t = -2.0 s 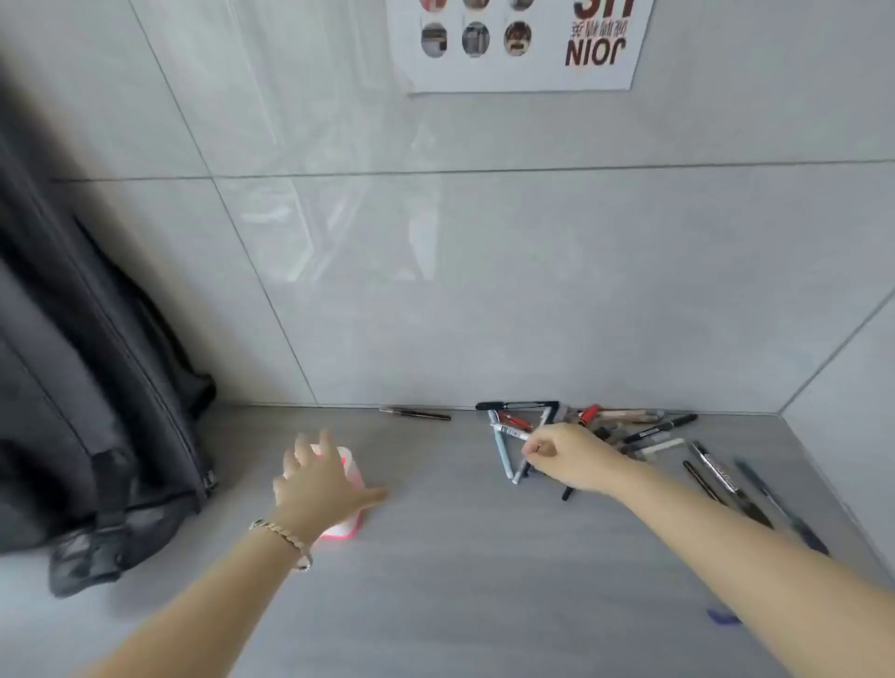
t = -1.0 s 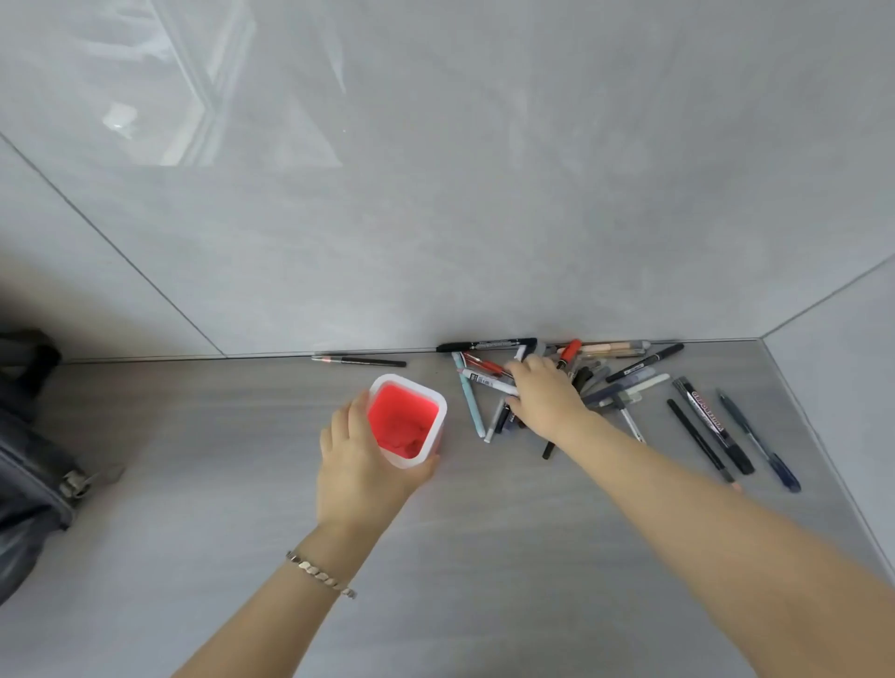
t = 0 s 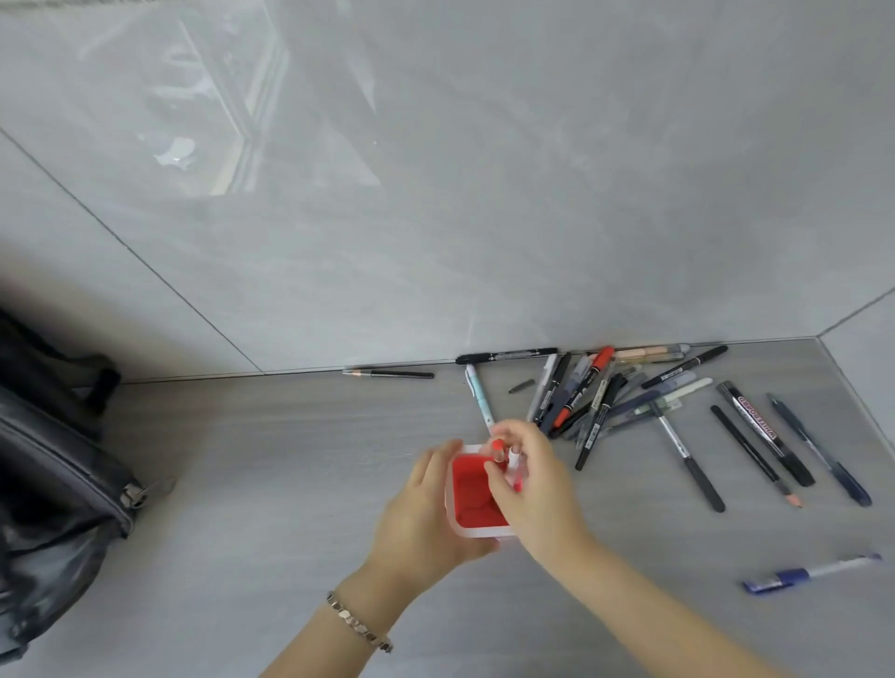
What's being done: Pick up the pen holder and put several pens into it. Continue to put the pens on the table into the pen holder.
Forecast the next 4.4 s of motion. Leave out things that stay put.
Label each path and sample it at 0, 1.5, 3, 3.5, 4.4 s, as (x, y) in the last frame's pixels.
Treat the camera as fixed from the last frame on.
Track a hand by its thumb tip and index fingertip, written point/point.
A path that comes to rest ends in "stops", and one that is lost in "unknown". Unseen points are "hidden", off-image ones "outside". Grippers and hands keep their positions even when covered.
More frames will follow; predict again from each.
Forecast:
white and red pen holder: (482, 493) (538, 487) (608, 484) (607, 480) (558, 511)
red pen and white pen bunch: (506, 459) (523, 466) (590, 453) (591, 452) (539, 487)
thin black pencil: (390, 373) (475, 443) hidden hidden hidden
light blue pen: (480, 397) (482, 399) (616, 509) (617, 506) (562, 530)
black marker and white pen bunch: (522, 370) (522, 370) (529, 369) (513, 383) (517, 472)
left hand: (504, 542)/(461, 435) (487, 409)/(475, 411) (485, 370)/(491, 349) (483, 402)/(474, 402) (512, 523)/(510, 547)
right hand: (485, 462)/(485, 434) (524, 538)/(528, 434) (595, 536)/(610, 437) (593, 538)/(617, 442) (543, 437)/(548, 396)

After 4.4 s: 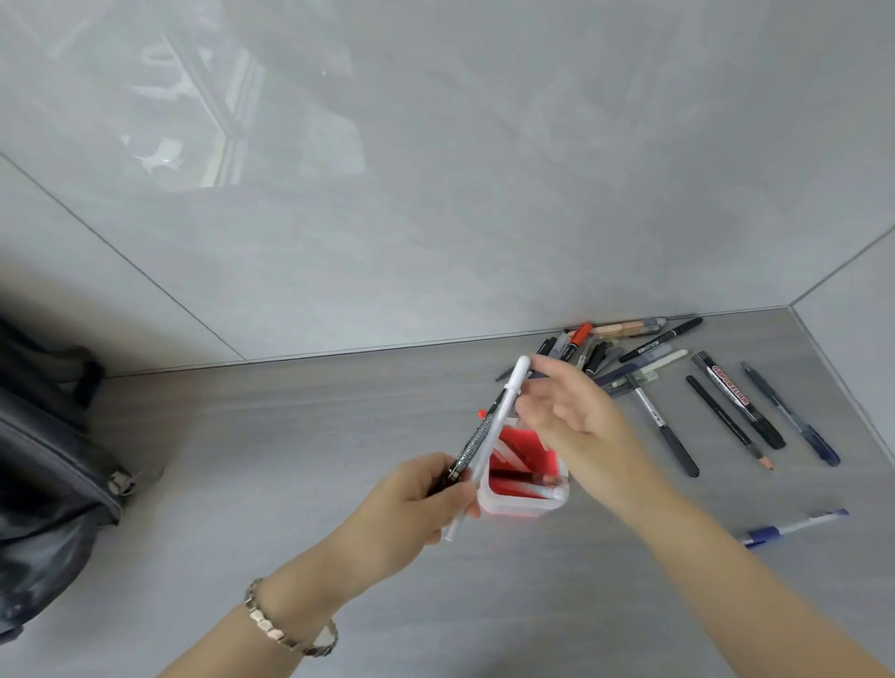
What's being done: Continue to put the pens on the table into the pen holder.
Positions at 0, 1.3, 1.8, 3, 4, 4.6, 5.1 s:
white and red pen holder: (524, 472) (525, 464) (451, 454) (454, 458) (452, 462) (472, 460) (522, 471)
red pen and white pen bunch: (506, 450) (500, 433) (419, 434) (420, 438) (420, 438) (447, 439) (503, 447)
light blue pen: (529, 489) (535, 490) (473, 471) (473, 479) (474, 480) hidden hidden
black marker and white pen bunch: (485, 438) (528, 460) (459, 453) (444, 486) (440, 490) (467, 490) (525, 505)
black and clear pens bunch: (596, 358) (577, 388) (616, 340) (475, 450) hidden hidden hidden
red marker and purple pen bunch: (572, 343) (572, 343) (572, 343) (534, 378) (480, 428) (491, 452) (536, 465)
blue-capped clear pen: (793, 527) (793, 527) (793, 527) (793, 527) (793, 527) (793, 527) (718, 485)
left hand: (481, 485)/(478, 508) (539, 523)/(502, 395) (482, 498)/(434, 411) (473, 503)/(437, 432) (480, 506)/(445, 434) (496, 501)/(467, 432) (549, 518)/(528, 446)
right hand: (507, 401)/(513, 363) (569, 364)/(605, 346) (587, 338)/(598, 335) (542, 351)/(562, 341) (457, 409)/(461, 388) (657, 484)/(635, 448) (722, 496)/(701, 473)

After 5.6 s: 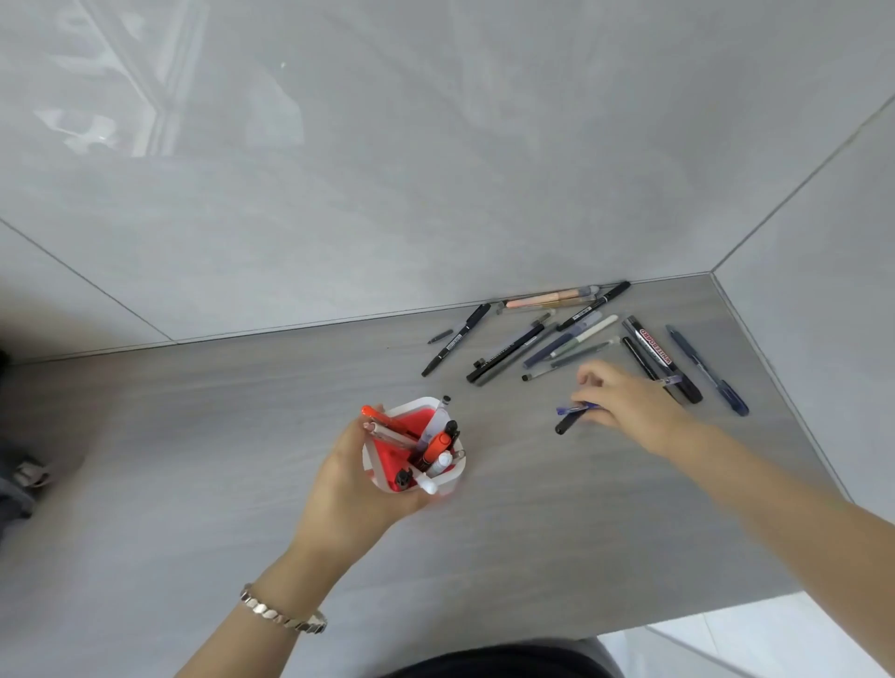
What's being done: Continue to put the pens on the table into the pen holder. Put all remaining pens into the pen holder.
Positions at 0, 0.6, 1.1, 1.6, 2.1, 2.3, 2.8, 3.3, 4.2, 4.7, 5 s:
white and red pen holder: (415, 449) (433, 473) (454, 463) (554, 439) (577, 421) (563, 416) (569, 428) (569, 428) (554, 421) stops
red pen and white pen bunch: (385, 426) (401, 449) (434, 435) (532, 416) (569, 404) (553, 390) hidden hidden hidden hidden hidden
black marker and white pen bunch: (415, 479) (415, 504) (452, 504) (557, 474) (601, 450) (577, 438) hidden hidden hidden hidden hidden
red marker and purple pen bunch: (435, 443) (438, 459) (508, 452) (573, 445) (602, 420) (585, 410) hidden hidden hidden hidden hidden
blue-capped clear pen: (615, 396) (475, 420) (562, 425) (624, 429) (684, 392) (664, 385) hidden hidden (591, 404) (606, 389) (608, 389)
black-capped white pen: (578, 411) (470, 404) (554, 427) (620, 445) (661, 409) (638, 403) hidden hidden hidden hidden hidden
thick marker and black pencil bunch: (657, 359) (657, 359) (657, 359) (657, 359) (654, 356) (682, 361) (729, 390) (591, 407) (580, 401) (586, 397) (588, 390)
dark blue pen: (708, 370) (708, 370) (708, 370) (708, 370) (708, 370) (708, 370) (708, 370) (708, 370) (708, 370) (704, 352) (654, 391)
left hand: (435, 487)/(409, 423) (458, 523)/(437, 443) (477, 514)/(452, 419) (577, 486)/(546, 392) (625, 460)/(583, 385) (610, 456)/(561, 372) (612, 387)/(593, 378) (586, 400)/(595, 363) (576, 454)/(548, 357) (578, 455)/(554, 357) (582, 453)/(560, 355)
right hand: (585, 411)/(581, 402) (464, 401)/(455, 385) (458, 430)/(455, 401) (665, 379)/(652, 360) (675, 384)/(677, 361) (697, 377)/(686, 362) (752, 399)/(742, 383) (603, 339)/(600, 356) (621, 336)/(614, 318) (717, 355)/(708, 345) (654, 384)/(651, 390)

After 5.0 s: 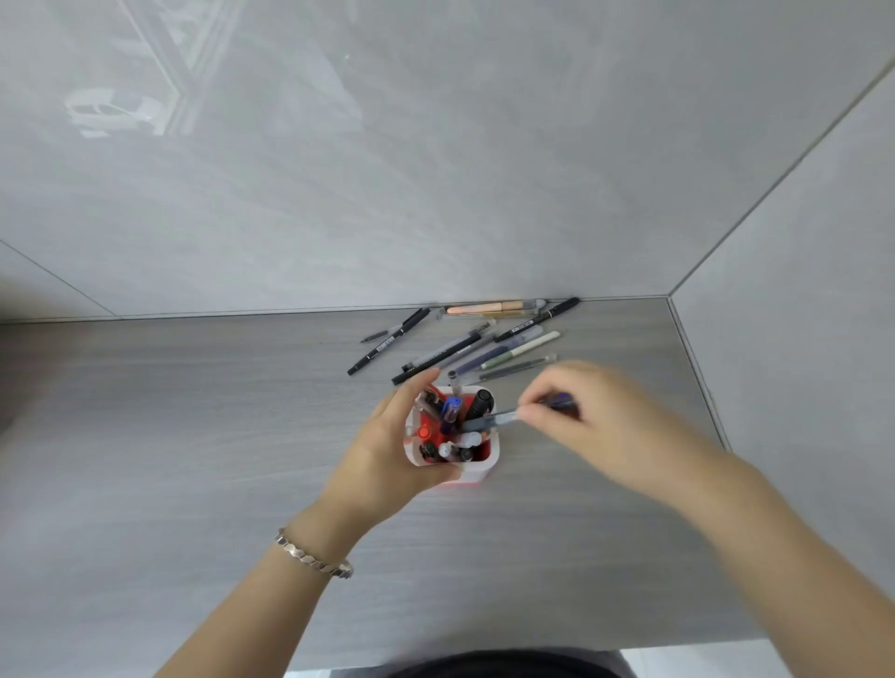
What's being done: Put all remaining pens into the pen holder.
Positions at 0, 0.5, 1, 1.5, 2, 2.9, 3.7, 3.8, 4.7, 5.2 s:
white and red pen holder: (453, 435) (455, 433) (455, 433) (454, 433) (456, 436) (474, 435) (492, 429) (493, 431) (513, 412) (516, 416)
blue-capped clear pen: (452, 407) (442, 411) (442, 411) (442, 411) (460, 419) (492, 433) (495, 414) (499, 417) (520, 397) (522, 395)
green-white pen and clear pen bunch: (520, 358) (520, 358) (519, 393) (553, 406) (483, 422) hidden hidden hidden hidden hidden
black marker and clear pen bunch: (387, 341) (387, 341) (387, 341) (387, 341) (387, 341) (387, 341) (387, 341) (387, 341) (385, 310) (492, 333)
left hand: (461, 470)/(447, 366) (457, 466)/(442, 370) (458, 466)/(442, 371) (460, 468)/(443, 371) (458, 473)/(429, 366) (487, 487)/(440, 377) (467, 478)/(468, 395) (427, 451)/(438, 385) (388, 313)/(391, 316) (510, 350)/(516, 344)
right hand: (516, 407)/(517, 413) (538, 359)/(536, 332) (550, 410)/(537, 392) (564, 390)/(543, 398) (487, 399)/(494, 413) (501, 369)/(422, 354) (464, 480)/(505, 345) (480, 498)/(514, 359) (502, 453)/(529, 355) (504, 450)/(525, 364)

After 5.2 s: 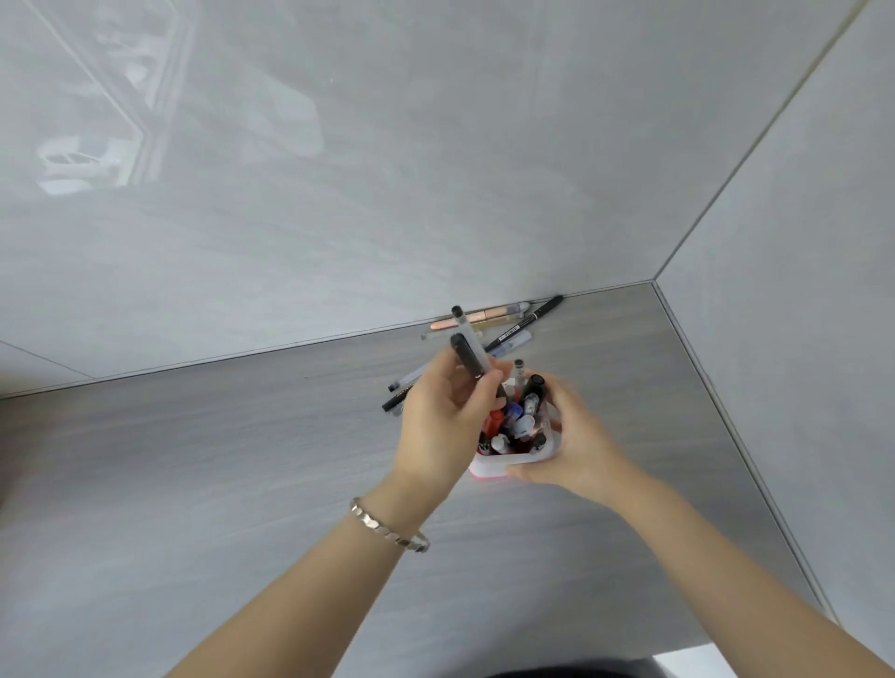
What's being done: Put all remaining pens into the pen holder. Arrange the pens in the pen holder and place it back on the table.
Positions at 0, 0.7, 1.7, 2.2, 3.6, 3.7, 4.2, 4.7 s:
white and red pen holder: (512, 431) (511, 432) (511, 423) (427, 446) (410, 456) (410, 457) (408, 449) (406, 446)
blue-capped clear pen: (513, 411) (512, 414) (512, 418) (425, 444) (404, 431) stops
black marker and clear pen bunch: (471, 355) (494, 398) hidden hidden hidden hidden hidden hidden
black marker and blue pen bunch: (520, 328) (520, 328) (509, 338) (539, 368) (486, 454) (457, 443) (440, 449) (438, 447)
grey pen and black pen bunch: (400, 400) (400, 400) (400, 400) (400, 400) (400, 400) (400, 400) (400, 400) (447, 410)
left hand: (493, 370)/(497, 365) (485, 375)/(504, 350) (523, 474)/(487, 352) (446, 500)/(397, 381) (433, 485)/(369, 388) (431, 486)/(370, 390) (433, 485)/(373, 392) (433, 484)/(375, 394)
right hand: (502, 471)/(512, 379) (502, 474)/(514, 382) (518, 346)/(521, 317) (558, 380)/(569, 393) (501, 451)/(488, 451) (456, 436)/(450, 435) (485, 353)/(464, 338) (485, 404)/(473, 396)

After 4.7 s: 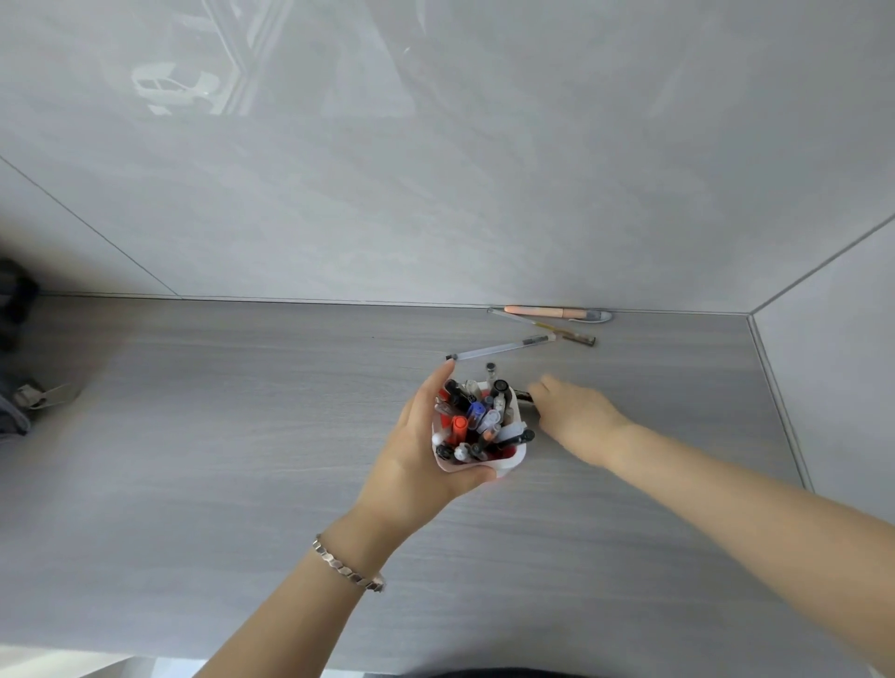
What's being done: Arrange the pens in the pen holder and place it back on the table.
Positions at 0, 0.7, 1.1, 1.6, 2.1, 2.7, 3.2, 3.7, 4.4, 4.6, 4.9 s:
white and red pen holder: (480, 428) (476, 437) (501, 442) stops
grey pen and black pen bunch: (526, 401) (480, 426) (601, 424) (676, 503) (646, 468) (575, 425) (525, 432) stops
gold pen and clear pen bunch: (524, 338) (524, 338) (524, 338) (524, 338) (524, 338) (524, 338) (524, 338) (524, 338) (622, 398) (709, 430) (660, 388)
left hand: (496, 471)/(460, 369) (495, 473)/(462, 368) (545, 473)/(490, 361) (516, 424)/(513, 397) (532, 446)/(528, 411) (503, 426)/(515, 420) (502, 423)/(519, 400) (499, 420)/(517, 405) (515, 428)/(522, 426) (504, 425)/(519, 428) (501, 424)/(518, 427)
right hand: (548, 403)/(535, 392) (510, 454)/(514, 431) (591, 440)/(590, 383) (631, 501)/(617, 456) (594, 441)/(614, 450) (552, 414)/(569, 397) (527, 429)/(519, 415) (534, 354)/(553, 320) (636, 443)/(645, 447) (689, 441)/(704, 445) (647, 394)/(639, 394)

